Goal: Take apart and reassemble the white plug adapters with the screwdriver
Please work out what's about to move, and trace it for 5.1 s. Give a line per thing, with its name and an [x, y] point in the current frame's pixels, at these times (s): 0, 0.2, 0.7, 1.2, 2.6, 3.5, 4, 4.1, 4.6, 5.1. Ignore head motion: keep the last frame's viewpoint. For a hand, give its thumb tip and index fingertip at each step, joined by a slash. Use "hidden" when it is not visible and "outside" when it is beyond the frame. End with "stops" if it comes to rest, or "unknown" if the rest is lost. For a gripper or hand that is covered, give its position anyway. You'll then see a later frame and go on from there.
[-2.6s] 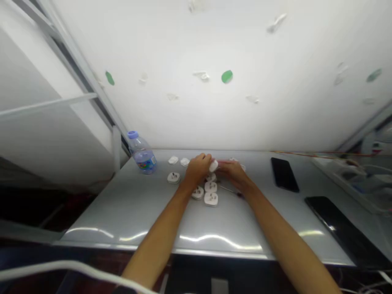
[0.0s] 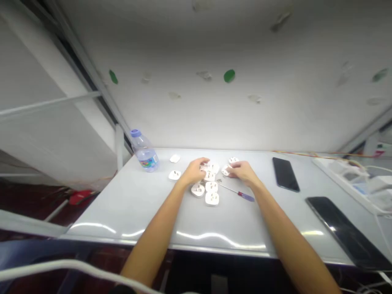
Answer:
white plug adapter: [226, 171] [224, 170] [222, 166] [219, 163] stops
white plug cover: [205, 167] [204, 167] [202, 167] [210, 163] hidden [216, 162] [215, 160] [218, 161] stops
left hand: [202, 172]/[210, 161] [199, 170]/[207, 163] [204, 169]/[205, 167] [210, 161]/[206, 153] [198, 199]/[203, 197] [216, 162]/[216, 160] [218, 163]/[219, 155] [219, 163]/[220, 157] [215, 163]/[217, 159] [210, 161]/[211, 155]
right hand: [225, 169]/[228, 169] [222, 170]/[227, 168] [223, 168]/[226, 165] [220, 166]/[223, 164] stops

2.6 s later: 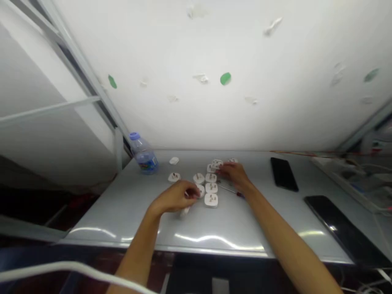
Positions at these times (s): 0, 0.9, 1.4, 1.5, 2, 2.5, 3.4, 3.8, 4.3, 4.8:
white plug adapter: [217, 164] [219, 163] [215, 163] [217, 163] [216, 164] [219, 163] [217, 173] stops
white plug adapter: [233, 161] [233, 161] [233, 161] [233, 161] [233, 161] [233, 161] [232, 161] [223, 165] [218, 165] [217, 167]
white plug cover: [174, 161] [174, 161] [174, 161] [174, 161] [174, 161] [174, 161] [205, 159] [210, 162] [216, 164] [217, 166]
left hand: [197, 200]/[201, 198] [213, 163]/[214, 161] [216, 163]/[217, 156] [217, 164]/[218, 157] [213, 164]/[216, 160] [209, 162]/[209, 156] [204, 159]/[206, 153] [213, 159]/[210, 157] [216, 163]/[218, 159] [217, 162]/[222, 160]
right hand: [218, 167]/[222, 165] [218, 166]/[222, 165] [218, 166]/[221, 165] [217, 166]/[220, 164] [218, 167]/[219, 164] [220, 168]/[222, 164] [236, 157]/[238, 160] [225, 165]/[227, 163] [222, 166]/[221, 164] [221, 167]/[219, 164]

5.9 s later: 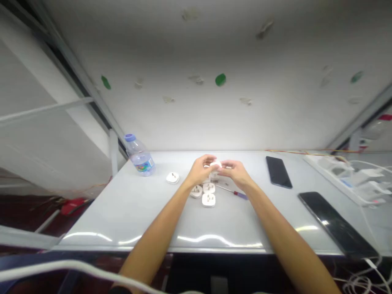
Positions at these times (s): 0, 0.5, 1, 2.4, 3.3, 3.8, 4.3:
screwdriver with purple and red handle: [233, 193] [233, 193] [233, 193] [233, 193] [231, 194] [220, 157] [209, 163]
white plug adapter: [209, 199] [209, 199] [197, 203] hidden hidden hidden [202, 195]
white plug adapter: [209, 188] [209, 188] [199, 189] [195, 163] stops
white plug adapter: [216, 165] [223, 187] [204, 201] [201, 191] [204, 180] stops
white plug adapter: [190, 181] [190, 181] [190, 181] [190, 181] [188, 175] [190, 174] [194, 174]
left hand: [219, 166]/[217, 160] [212, 188]/[210, 172] [204, 202]/[199, 191] [189, 196]/[189, 185] [200, 189]/[196, 175] [198, 187]/[190, 173] [193, 186]/[193, 178]
right hand: [217, 170]/[217, 167] [226, 191]/[225, 189] [216, 209]/[208, 203] [206, 200]/[205, 195] [238, 195]/[234, 195] [222, 155]/[222, 159] [208, 164]/[206, 164]

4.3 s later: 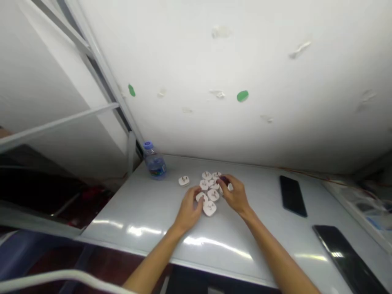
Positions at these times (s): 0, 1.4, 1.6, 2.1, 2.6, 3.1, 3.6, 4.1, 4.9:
screwdriver with purple and red handle: [222, 181] [218, 188] [218, 188] [218, 189] [217, 190] [215, 192] [212, 192] [213, 192] [209, 192]
left hand: [202, 198]/[202, 189] [204, 198]/[206, 195] stops
right hand: [220, 180]/[218, 180] [221, 183]/[219, 187] [220, 184]/[218, 188] [219, 185]/[217, 189] [218, 188]/[217, 190] [215, 188]/[215, 190] [213, 190]/[212, 190] [212, 190]/[212, 191] [210, 190]/[205, 181]

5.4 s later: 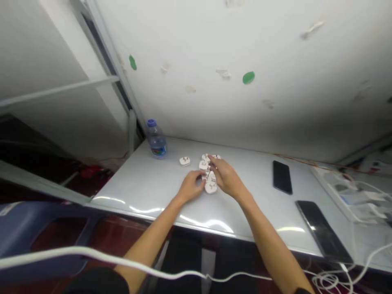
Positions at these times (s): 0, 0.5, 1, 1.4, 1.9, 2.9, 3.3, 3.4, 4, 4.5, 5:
screwdriver with purple and red handle: [211, 165] [209, 168] [208, 165] [211, 170] [219, 165] [219, 164] [219, 172] stops
white plug adapter: [207, 176] [208, 176] [206, 176] [205, 178] [196, 178] [183, 172] stops
left hand: [204, 180]/[207, 174] [205, 180]/[207, 175] [205, 181]/[206, 175] [205, 181]/[206, 175] [196, 178]/[196, 172] [208, 189]/[206, 180] stops
right hand: [212, 168]/[205, 157] [211, 168]/[204, 162] [208, 167]/[203, 163] [211, 170]/[205, 167] [217, 164]/[214, 157] [219, 164]/[216, 157] [220, 170]/[218, 164] [219, 171]/[217, 165] [219, 173]/[216, 166] stops

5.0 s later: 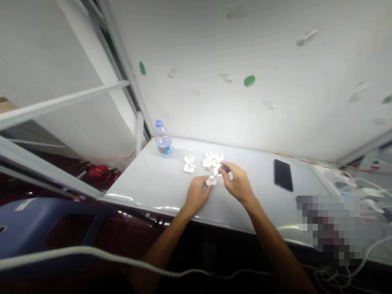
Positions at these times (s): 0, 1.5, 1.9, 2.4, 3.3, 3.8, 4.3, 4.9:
screwdriver with purple and red handle: [221, 170] [216, 167] [214, 168] [215, 168] [218, 159] [216, 160] [221, 156] [217, 160]
white plug adapter: [211, 180] [211, 180] [211, 181] [212, 180] [193, 174] [192, 172] [190, 170] [190, 169]
white plug adapter: [207, 163] [207, 163] [207, 163] [207, 163] [207, 163] [207, 163] [207, 169] [208, 171]
left hand: [212, 185]/[211, 178] [211, 185]/[210, 177] [211, 185]/[210, 178] [212, 185]/[210, 178] [195, 178]/[192, 172] [200, 171]/[206, 163] [203, 177]/[207, 172] [204, 179]/[208, 173]
right hand: [221, 170]/[218, 164] [216, 171]/[209, 161] [214, 172]/[207, 162] [213, 170]/[209, 165] [217, 161]/[215, 156] [214, 162]/[213, 157] [219, 158]/[218, 153] [216, 161]/[214, 156]

